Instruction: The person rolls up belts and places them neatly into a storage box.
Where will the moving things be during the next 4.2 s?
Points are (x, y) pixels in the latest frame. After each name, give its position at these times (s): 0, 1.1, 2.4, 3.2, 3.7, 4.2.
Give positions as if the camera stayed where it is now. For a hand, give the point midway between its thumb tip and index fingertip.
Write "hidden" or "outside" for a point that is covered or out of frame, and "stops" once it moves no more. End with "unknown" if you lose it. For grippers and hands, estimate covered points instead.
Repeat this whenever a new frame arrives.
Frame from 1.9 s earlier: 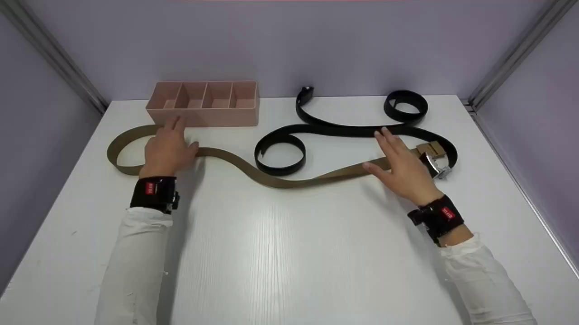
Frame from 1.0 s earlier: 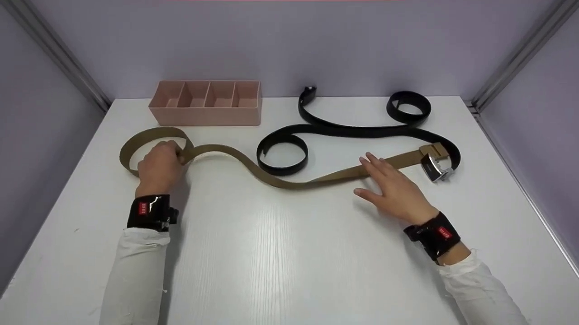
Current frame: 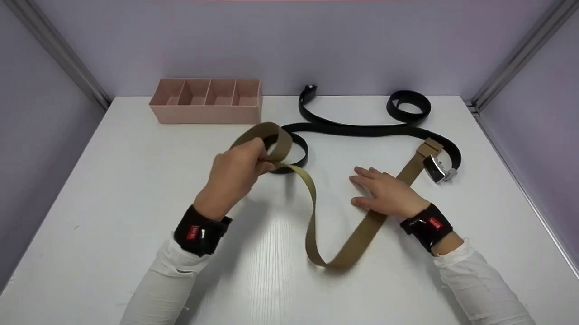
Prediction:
tan belt with silver buckle: (312, 226) (304, 208) (248, 148) (245, 153) (231, 165) (227, 175)
left hand: (266, 166) (272, 149) (317, 163) (330, 169) (326, 169) (327, 175)
right hand: (350, 189) (350, 167) (336, 169) (344, 154) (338, 159) (332, 167)

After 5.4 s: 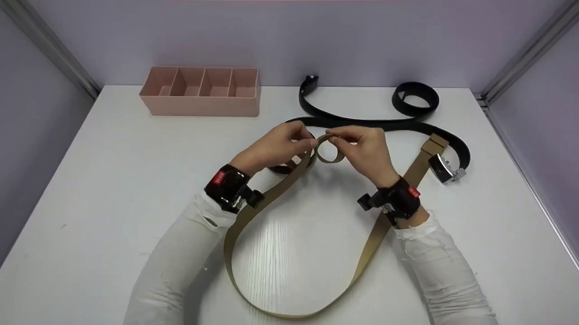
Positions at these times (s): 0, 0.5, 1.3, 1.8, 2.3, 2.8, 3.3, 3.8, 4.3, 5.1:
tan belt with silver buckle: (232, 237) (284, 192) (323, 172) (323, 184) (321, 186) (323, 169) (321, 180) (321, 176) (321, 169) (321, 171)
left hand: (314, 144) (315, 147) (312, 157) (312, 162) (311, 163) (309, 151) (310, 161) (309, 154) (307, 151) (310, 149)
right hand: (328, 134) (328, 136) (325, 149) (324, 159) (324, 160) (328, 145) (324, 157) (326, 153) (326, 146) (325, 146)

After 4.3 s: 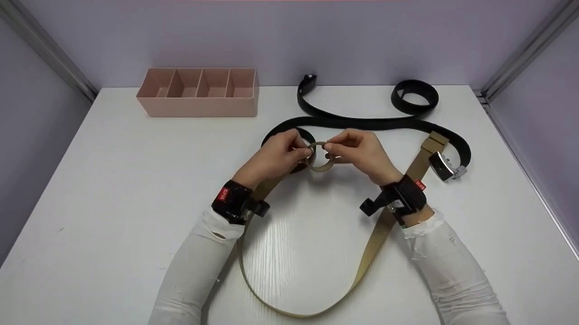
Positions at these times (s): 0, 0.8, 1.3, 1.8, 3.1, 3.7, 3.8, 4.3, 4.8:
tan belt with silver buckle: (320, 169) (320, 171) (320, 164) (318, 182) (320, 177) (322, 161) (322, 158) (320, 166) (320, 177)
left hand: (306, 151) (309, 149) (308, 145) (312, 161) (311, 154) (307, 137) (308, 137) (308, 146) (312, 154)
right hand: (325, 146) (324, 146) (326, 140) (320, 159) (321, 154) (327, 137) (328, 135) (324, 143) (320, 153)

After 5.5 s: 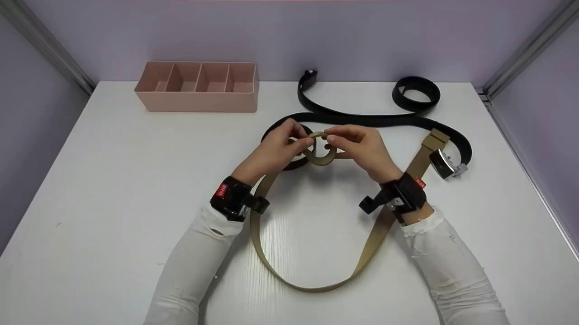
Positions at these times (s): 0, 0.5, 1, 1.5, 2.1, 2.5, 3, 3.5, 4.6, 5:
tan belt with silver buckle: (320, 162) (318, 181) (320, 162) (319, 170) (318, 169) (321, 159) (319, 182) (318, 167) (316, 178) (319, 164)
left hand: (308, 139) (311, 156) (308, 136) (309, 145) (310, 143) (307, 138) (310, 156) (309, 141) (311, 151) (307, 141)
right hand: (325, 136) (319, 155) (325, 136) (322, 144) (321, 143) (327, 134) (320, 155) (323, 140) (319, 151) (326, 137)

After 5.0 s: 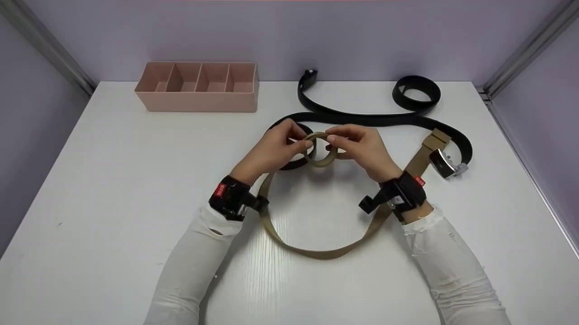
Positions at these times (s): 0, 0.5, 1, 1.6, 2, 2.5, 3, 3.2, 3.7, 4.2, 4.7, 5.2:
tan belt with silver buckle: (319, 163) (318, 178) (317, 171) (319, 162) (318, 181) (318, 172) (320, 164) (320, 170) (318, 177) (321, 162) (319, 182) (318, 169)
left hand: (307, 141) (309, 156) (310, 147) (306, 143) (310, 158) (310, 148) (307, 144) (309, 148) (311, 153) (307, 139) (310, 156) (309, 144)
right hand: (326, 137) (321, 152) (321, 146) (326, 136) (320, 154) (321, 145) (326, 136) (324, 142) (319, 150) (327, 134) (319, 154) (321, 143)

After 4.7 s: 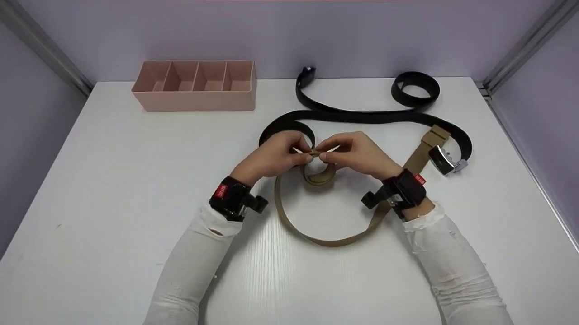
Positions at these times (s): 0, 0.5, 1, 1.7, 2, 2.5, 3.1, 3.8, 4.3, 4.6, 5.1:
tan belt with silver buckle: (318, 181) (317, 167) (318, 161) (318, 173) (318, 165) (318, 164) (316, 170) (316, 166) (316, 171) (318, 161) (317, 169)
left hand: (309, 155) (308, 142) (306, 140) (309, 149) (307, 140) (308, 141) (309, 142) (306, 142) (308, 144) (306, 137) (308, 145)
right hand: (318, 152) (320, 141) (325, 133) (318, 146) (323, 136) (323, 136) (320, 142) (321, 139) (319, 143) (324, 134) (320, 140)

